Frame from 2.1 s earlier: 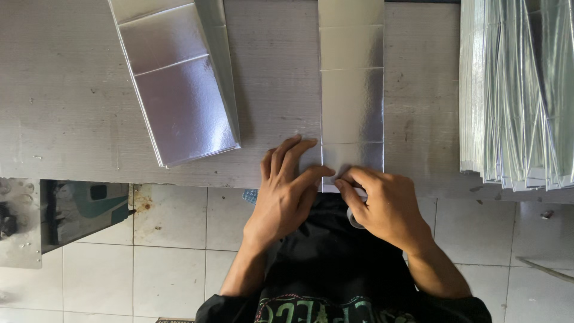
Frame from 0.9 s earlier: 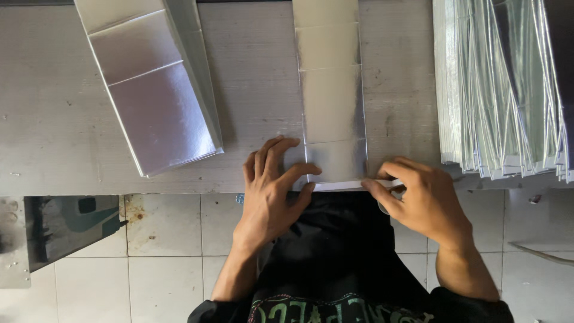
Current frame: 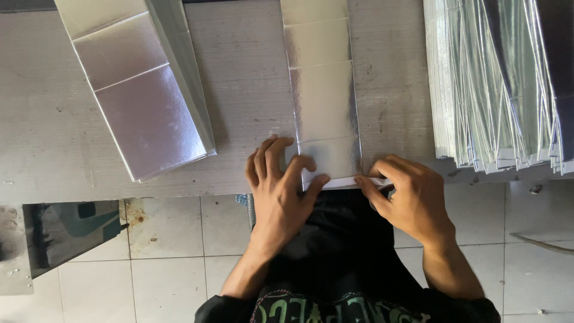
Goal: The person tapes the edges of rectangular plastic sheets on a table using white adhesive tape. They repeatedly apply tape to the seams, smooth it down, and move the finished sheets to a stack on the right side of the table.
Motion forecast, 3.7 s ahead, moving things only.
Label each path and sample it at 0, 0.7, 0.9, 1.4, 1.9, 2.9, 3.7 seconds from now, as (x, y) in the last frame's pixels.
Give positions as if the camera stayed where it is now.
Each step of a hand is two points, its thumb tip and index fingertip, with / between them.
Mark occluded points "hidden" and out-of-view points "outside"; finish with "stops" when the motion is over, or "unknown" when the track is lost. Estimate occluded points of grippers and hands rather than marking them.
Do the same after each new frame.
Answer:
white tape roll: (386, 194) (380, 199) (380, 199) (397, 213) (369, 224) outside hidden
creased silver sheet: (322, 88) (322, 88) (322, 88) (322, 88) (335, 92) outside outside
left hand: (330, 183)/(310, 175) (354, 175)/(366, 137) (363, 176)/(366, 137) (365, 204)/(374, 149) (376, 219)/(377, 179) (347, 189)/(343, 164) (256, 200)/(237, 177)
right hand: (356, 184)/(376, 190) (376, 177)/(373, 183) (377, 177)/(377, 187) (413, 235)/(409, 225) (383, 227)/(374, 234) outside unknown

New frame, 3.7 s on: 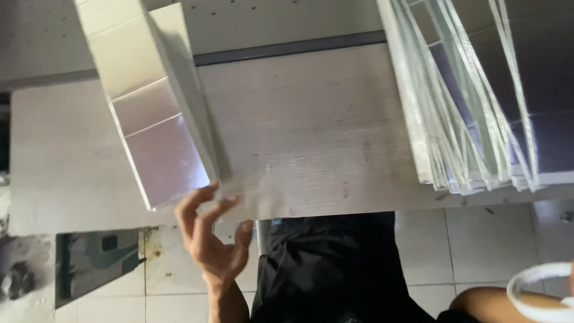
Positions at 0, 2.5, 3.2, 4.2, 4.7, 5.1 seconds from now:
bundle of silver sheets: (137, 90) (139, 99) (162, 126) (248, 213) (274, 239) (259, 233)
left hand: (249, 222)/(234, 203) (206, 196)/(157, 181) (237, 227)/(187, 215) unknown

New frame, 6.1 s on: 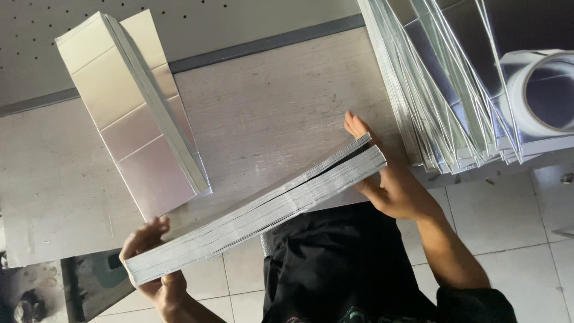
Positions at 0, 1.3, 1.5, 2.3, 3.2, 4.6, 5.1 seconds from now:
white tape roll: (544, 93) (544, 93) (544, 93) (544, 93) (321, 243) (292, 223) (291, 225)
bundle of silver sheets: (260, 215) (282, 88) (281, 92) (275, 108) stops
creased silver sheet: hidden (283, 83) (283, 88) (276, 105) stops
right hand: (351, 184)/(353, 124) (323, 201)/(318, 182) (319, 199)/(306, 182) unknown

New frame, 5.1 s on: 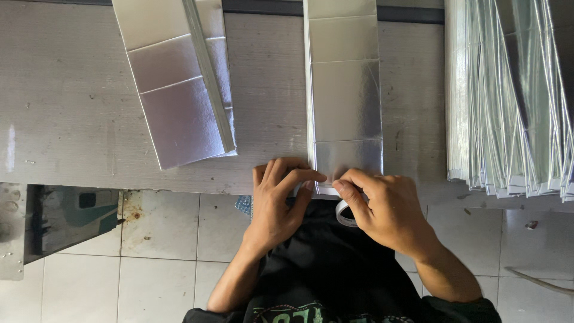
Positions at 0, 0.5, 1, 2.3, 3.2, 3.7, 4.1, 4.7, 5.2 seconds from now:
white tape roll: (351, 213) (351, 210) (353, 210) (417, 197) (403, 197) (395, 201) (408, 201) (408, 214) (412, 213)
left hand: (313, 186)/(324, 182) (313, 187)/(323, 182) (330, 194)/(324, 183) (325, 194)/(328, 186) (341, 194)/(325, 180) (324, 189)/(321, 184) (336, 189)/(335, 172) (319, 191)/(338, 157) (381, 183)/(383, 143)
right hand: (337, 189)/(344, 201) (341, 188)/(349, 200) (341, 189)/(352, 201) (378, 184)/(408, 205) (376, 184)/(396, 204) (370, 194)/(391, 212) (370, 193)/(385, 206) (376, 190)/(391, 209) (387, 191)/(398, 215)

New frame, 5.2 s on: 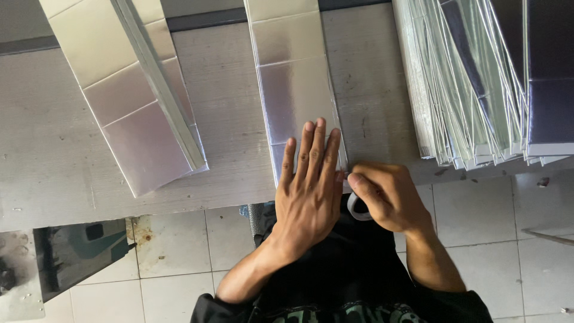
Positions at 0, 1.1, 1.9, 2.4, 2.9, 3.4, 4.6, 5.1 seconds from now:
white tape roll: (362, 205) (390, 229) outside (521, 250) (324, 225) (330, 227) (372, 194) (371, 196)
creased silver sheet: (295, 83) (332, 74) outside (510, 65) stops
left hand: (344, 177)/(338, 137) (362, 233)/(353, 202) (301, 189)/(296, 172) (300, 200)/(285, 173) (303, 200)/(286, 172) (270, 195)/(286, 183) (284, 194)/(287, 181) (287, 193)/(288, 183)
right hand: (352, 184)/(368, 205) (392, 202)/(417, 220) outside (487, 268)/(456, 222) (317, 214)/(316, 216) (297, 190)/(308, 199) (342, 201)/(346, 187) (345, 187)/(365, 192)

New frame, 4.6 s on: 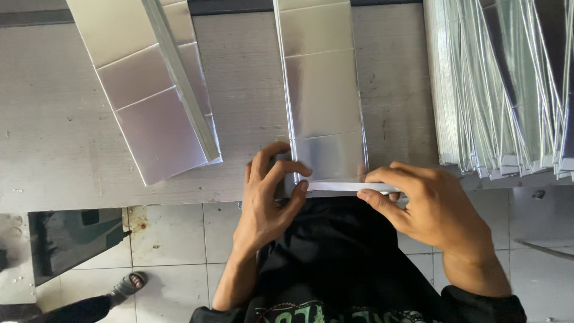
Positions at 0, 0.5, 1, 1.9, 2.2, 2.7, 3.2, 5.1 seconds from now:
white tape roll: (395, 196) (392, 198) (390, 201) (390, 209) (390, 209) (411, 232) (388, 221) (545, 275)
left hand: (303, 191)/(307, 177) (307, 190)/(308, 180) (317, 190)/(309, 180) (345, 181)/(362, 155) (363, 180)/(373, 137) (369, 195)/(375, 146) (352, 196)/(370, 166) (308, 188)/(311, 181)
right hand: (363, 201)/(367, 187) (365, 187)/(385, 193) (360, 186)/(386, 196) (378, 168)/(382, 201) (386, 170)/(385, 203) (421, 235)/(417, 230) (387, 215)/(402, 229) (527, 314)/(527, 265)

